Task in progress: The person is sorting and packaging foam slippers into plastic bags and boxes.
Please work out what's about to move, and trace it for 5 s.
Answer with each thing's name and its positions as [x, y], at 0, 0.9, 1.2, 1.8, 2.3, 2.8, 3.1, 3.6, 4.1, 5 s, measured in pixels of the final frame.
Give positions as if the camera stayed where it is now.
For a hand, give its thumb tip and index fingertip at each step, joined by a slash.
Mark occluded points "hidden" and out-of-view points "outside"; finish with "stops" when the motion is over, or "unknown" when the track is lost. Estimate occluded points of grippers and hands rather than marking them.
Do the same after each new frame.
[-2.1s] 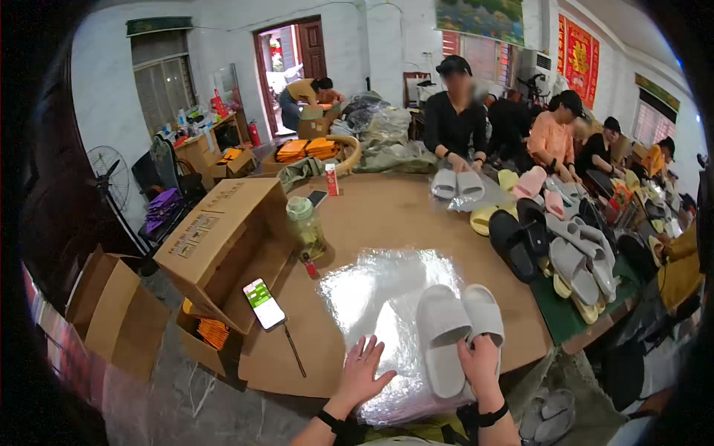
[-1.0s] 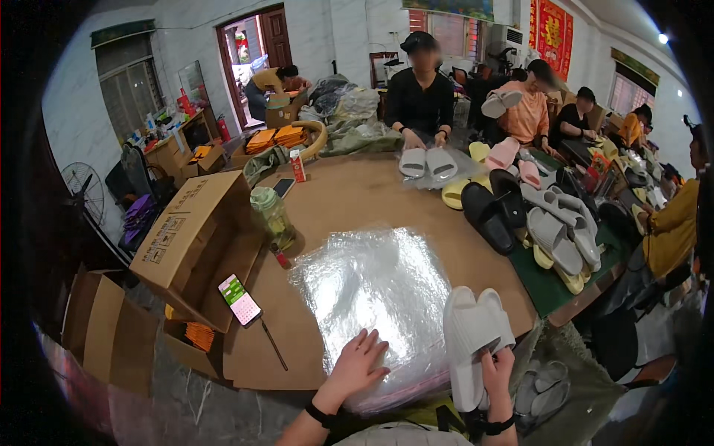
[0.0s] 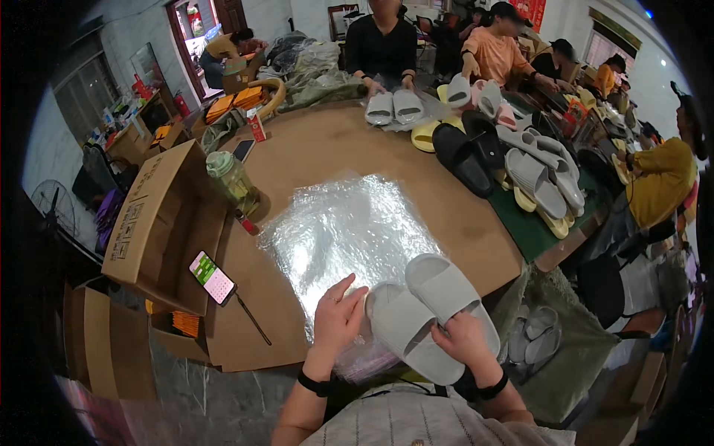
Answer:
pair of light gray foam slippers: [431, 314] [390, 270] [389, 276] [375, 263] [371, 258] [381, 262] [451, 287] [547, 339] [536, 337] [536, 337]
clear plastic bag: [363, 279] [390, 288] [388, 289] [382, 278] [377, 274] [385, 273] [451, 291] [540, 347] [535, 340] [535, 340]
left hand: [360, 301]/[363, 287] [381, 367]/[393, 345] [349, 307]/[335, 279] [354, 324]/[325, 288] [355, 325]/[336, 287] [357, 324]/[332, 287] [363, 325]/[338, 291] [359, 326]/[339, 293] [357, 324]/[335, 291] [343, 325]/[332, 294]
right hand: [431, 330]/[443, 325] [394, 307]/[402, 282] [455, 348]/[443, 344] [373, 274]/[387, 272] [362, 265]/[383, 262] [381, 264]/[390, 267] [468, 289]/[472, 294] [558, 334]/[561, 340] [538, 237]/[560, 226] [536, 201]/[552, 201]

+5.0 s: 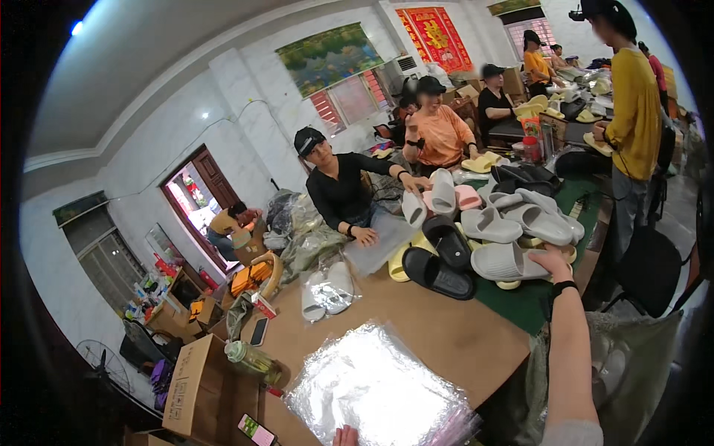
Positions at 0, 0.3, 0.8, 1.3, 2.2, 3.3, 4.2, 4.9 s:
pair of gray foam slippers: [524, 245] [522, 254] [484, 297] [431, 335] [433, 342] [367, 410] [377, 402] [427, 409]
pair of yellow foam slippers: hidden hidden [479, 323] [437, 349] [422, 357] stops
left hand: outside/[355, 430] outside/[357, 431] outside/[354, 429] outside/[356, 427] [386, 445]/[362, 426] outside/[367, 429] [386, 445]/[362, 426] outside/[370, 423]
right hand: [532, 258]/[550, 244] [529, 269]/[538, 251] [473, 313]/[485, 289] [434, 344]/[448, 326] [471, 355]/[476, 344] [436, 396]/[439, 374] [381, 400]/[395, 393] [456, 404]/[459, 395]

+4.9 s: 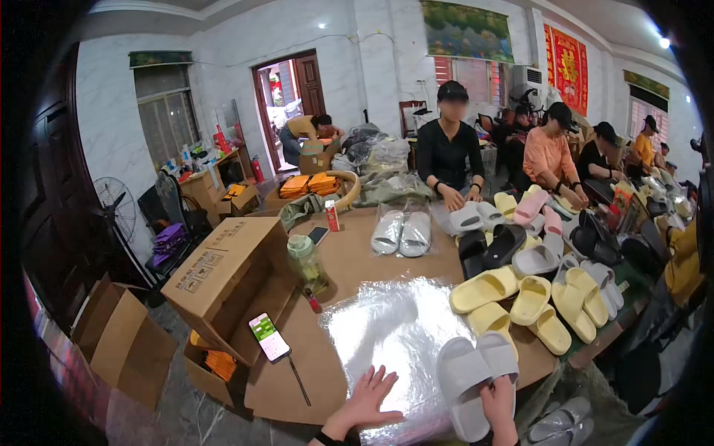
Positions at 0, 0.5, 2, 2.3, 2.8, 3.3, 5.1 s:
pair of gray foam slippers: [477, 379] [499, 385] [461, 406] [508, 392] [483, 396] [447, 410] [428, 364]
clear plastic bag: [402, 362] [402, 362] [405, 372] [408, 374] [401, 368] [412, 368] [426, 378]
left hand: [403, 414]/[393, 375] [417, 420]/[421, 394] [402, 391]/[408, 374] [409, 401]/[406, 376] [405, 402]/[402, 380] [404, 385]/[405, 380] [407, 415]/[406, 390]
right hand: [481, 389]/[486, 382] [503, 393]/[510, 380] [473, 419]/[477, 408] [510, 405]/[516, 392] [492, 408]/[496, 394] [457, 429]/[458, 411] [436, 411]/[439, 391]

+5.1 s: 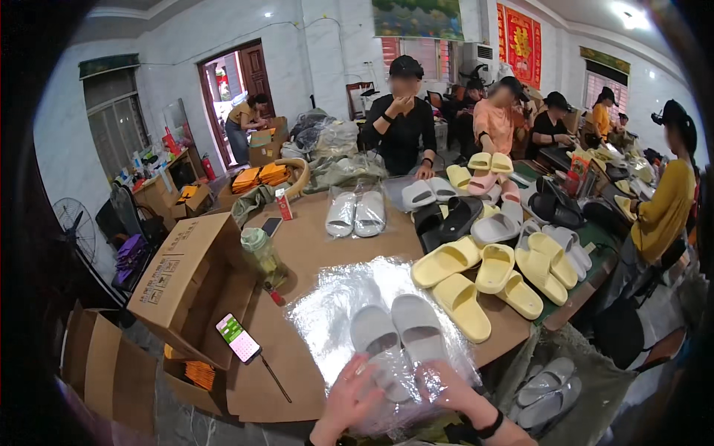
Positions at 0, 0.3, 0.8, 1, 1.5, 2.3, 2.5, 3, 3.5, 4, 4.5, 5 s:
pair of gray foam slippers: [399, 342] [400, 346] [396, 343] [394, 343] [400, 340] [568, 360] [562, 391] [551, 388] [549, 379] [549, 390] stops
clear plastic bag: [399, 357] [401, 356] [402, 353] [402, 352] [416, 352] [565, 367] [557, 393] [549, 391] [549, 382] [547, 392] stops
left hand: [387, 397]/[382, 372] [374, 381]/[351, 352] [372, 382]/[352, 353] [373, 384]/[351, 354] [369, 384]/[350, 354] [368, 385]/[351, 358] [369, 385]/[350, 357] [369, 385]/[350, 358] [365, 388]/[347, 360] [368, 381]/[350, 354] stops
right hand: [417, 389]/[415, 369] [473, 396]/[462, 393] [395, 342]/[416, 337] [391, 346]/[407, 344] [395, 338]/[405, 337] [571, 370]/[573, 373] [570, 394]/[573, 397] [533, 396]/[553, 398] [507, 401]/[525, 392] [504, 401]/[505, 400] [521, 392]/[522, 394] [471, 310]/[479, 300]

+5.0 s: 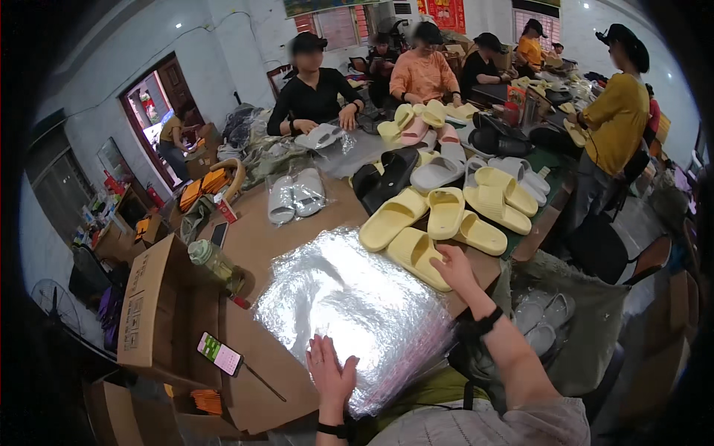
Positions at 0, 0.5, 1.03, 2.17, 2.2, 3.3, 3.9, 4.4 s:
pair of yellow foam slippers: [422, 259] [426, 263] [391, 281] [380, 338] [382, 337] [416, 312] [398, 318] [396, 318]
right hand: [432, 260]/[438, 248] [436, 251]/[441, 244] [417, 275]/[412, 259] [393, 340]/[389, 326] [393, 340]/[389, 328] [433, 315]/[443, 317] [399, 325]/[411, 324] [395, 326]/[408, 322]

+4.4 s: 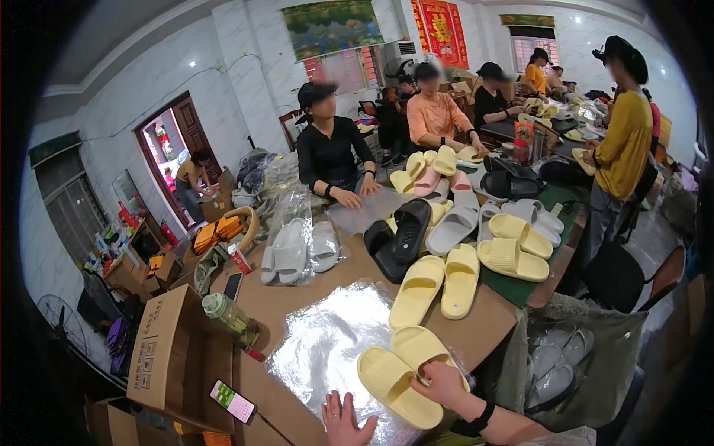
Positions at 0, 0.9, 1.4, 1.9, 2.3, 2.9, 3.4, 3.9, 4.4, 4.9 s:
pair of yellow foam slippers: [412, 375] [411, 374] [411, 373] [411, 375] [411, 375] [411, 374] [416, 370] [445, 368] [433, 376] [429, 378]
right hand: [411, 381]/[423, 377] [412, 381]/[424, 377] [411, 380]/[425, 377] [412, 381]/[423, 376] [412, 380]/[423, 376] [410, 382]/[425, 378] [426, 382]/[434, 376] [454, 379]/[461, 368] [447, 388]/[453, 381] [443, 393]/[450, 384]

